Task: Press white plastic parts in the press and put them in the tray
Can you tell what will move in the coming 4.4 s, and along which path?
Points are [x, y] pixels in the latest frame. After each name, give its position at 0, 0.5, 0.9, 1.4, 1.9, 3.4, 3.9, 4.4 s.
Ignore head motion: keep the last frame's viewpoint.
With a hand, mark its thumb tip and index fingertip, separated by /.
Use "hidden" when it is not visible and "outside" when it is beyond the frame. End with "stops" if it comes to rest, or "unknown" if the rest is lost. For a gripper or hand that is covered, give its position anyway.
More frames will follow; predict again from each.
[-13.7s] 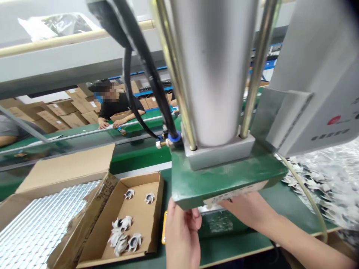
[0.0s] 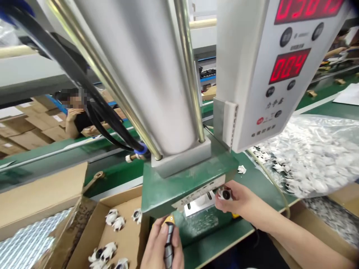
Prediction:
metal hand tool with black grip: hidden hidden [181, 228] [198, 215] [180, 237] hidden [178, 241] outside
white finned plastic part: [242, 170] [242, 170] [242, 170] [245, 179] [249, 190] hidden hidden [200, 210]

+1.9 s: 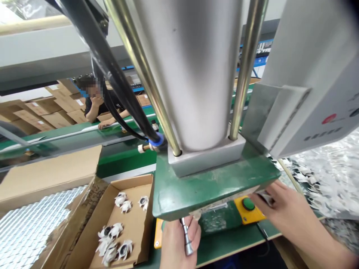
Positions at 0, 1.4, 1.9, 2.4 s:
metal hand tool with black grip: [186, 235] hidden [183, 238] [180, 268]
white finned plastic part: [266, 198] hidden hidden [209, 210]
right hand: [248, 190]/[249, 189] [249, 212]/[245, 202] unknown

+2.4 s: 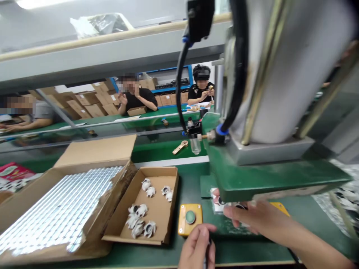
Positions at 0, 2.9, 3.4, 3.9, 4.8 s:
metal hand tool with black grip: [207, 253] hidden hidden [220, 231] [223, 230]

